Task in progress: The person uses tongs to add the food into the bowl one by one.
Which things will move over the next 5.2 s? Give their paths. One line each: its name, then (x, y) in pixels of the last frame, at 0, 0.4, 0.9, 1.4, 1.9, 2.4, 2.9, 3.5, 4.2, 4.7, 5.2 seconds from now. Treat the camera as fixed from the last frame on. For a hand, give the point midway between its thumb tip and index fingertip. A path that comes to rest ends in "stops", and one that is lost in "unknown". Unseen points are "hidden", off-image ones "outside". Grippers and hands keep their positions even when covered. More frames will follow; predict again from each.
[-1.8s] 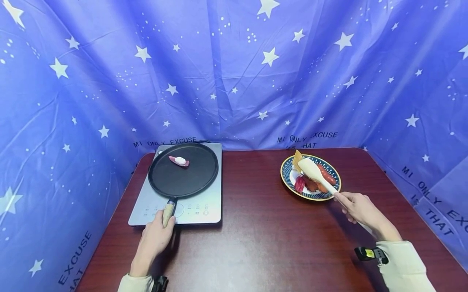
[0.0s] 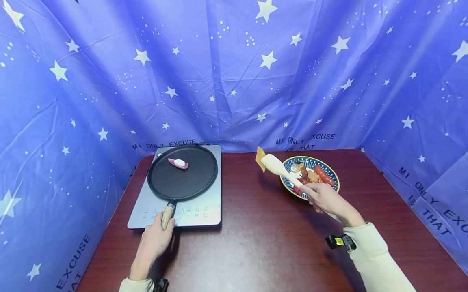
cream kitchen tongs: (294, 181) (276, 178) (251, 175) (235, 175) (226, 176) (225, 172) (222, 170) (219, 168) (214, 167) (210, 167) (214, 166)
yellow-brown food slice: (260, 158) (239, 156) (215, 157) (201, 160) (195, 164) (196, 160) (194, 159) (191, 157) (186, 156) (182, 154) (185, 157)
right hand: (309, 195) (288, 189) (263, 185) (246, 183) (239, 184) (236, 180) (234, 177) (228, 174) (223, 172) (220, 173) (225, 173)

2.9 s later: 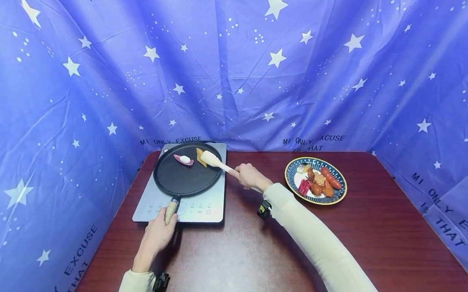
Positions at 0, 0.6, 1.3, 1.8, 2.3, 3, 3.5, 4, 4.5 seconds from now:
cream kitchen tongs: (227, 169) (224, 166) (219, 165) (215, 165) (219, 165) (241, 157) (275, 159) (311, 174) (328, 189)
yellow-brown food slice: (200, 157) (197, 154) (192, 153) (187, 151) (191, 155) stops
right hand: (238, 176) (233, 173) (228, 171) (225, 172) (230, 171) (255, 164) (290, 169) (328, 186) (345, 202)

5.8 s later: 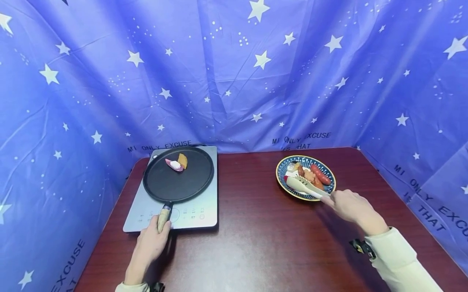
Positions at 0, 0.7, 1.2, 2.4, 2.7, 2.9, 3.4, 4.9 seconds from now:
cream kitchen tongs: (317, 192) (314, 189) (314, 187) (314, 189) (314, 189) (314, 188) (319, 183) (320, 182)
red meat slice: (287, 178) (285, 178) hidden (288, 175) (286, 175) (283, 173) (288, 162) (289, 163)
right hand: (335, 205) (333, 200) (332, 199) (331, 199) (332, 200) (332, 199) (335, 193) (338, 192)

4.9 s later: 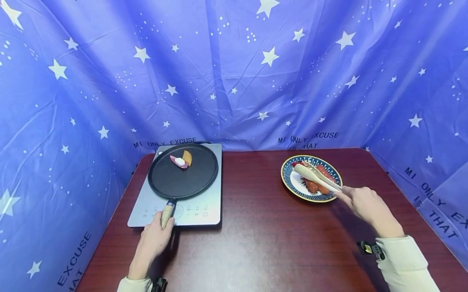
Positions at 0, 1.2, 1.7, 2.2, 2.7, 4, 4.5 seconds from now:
cream kitchen tongs: (327, 183) (321, 181) (300, 176) (271, 173) (238, 174) (202, 182) (195, 182)
red meat slice: (295, 165) (286, 158) (264, 157) (233, 157) (201, 163) (172, 175) (168, 176)
right hand: (345, 194) (335, 193) (316, 188) (286, 185) (253, 184) (220, 191) (213, 191)

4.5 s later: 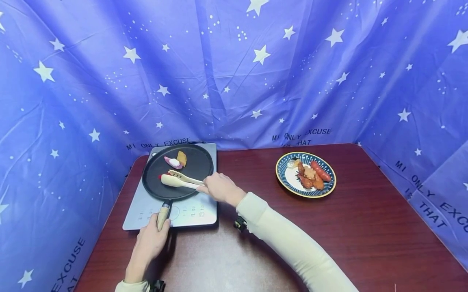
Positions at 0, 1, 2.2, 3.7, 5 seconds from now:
cream kitchen tongs: (190, 182) (187, 180) (183, 175) (181, 170) (195, 164)
red meat slice: (162, 177) (165, 171) (164, 167) (163, 163) (162, 168)
right hand: (208, 191) (204, 188) (199, 183) (195, 176) (213, 172)

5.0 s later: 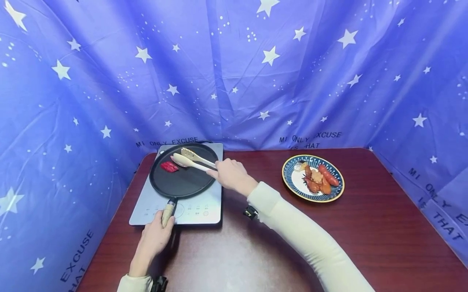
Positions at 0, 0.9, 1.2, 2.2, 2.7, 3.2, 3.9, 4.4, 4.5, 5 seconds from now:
cream kitchen tongs: (201, 164) (257, 167) (272, 167) (327, 173) (341, 182) (348, 184) (348, 187) (345, 186) stops
right hand: (219, 172) (276, 179) (291, 181) (345, 184) (360, 197) (369, 199) (366, 200) (362, 199) stops

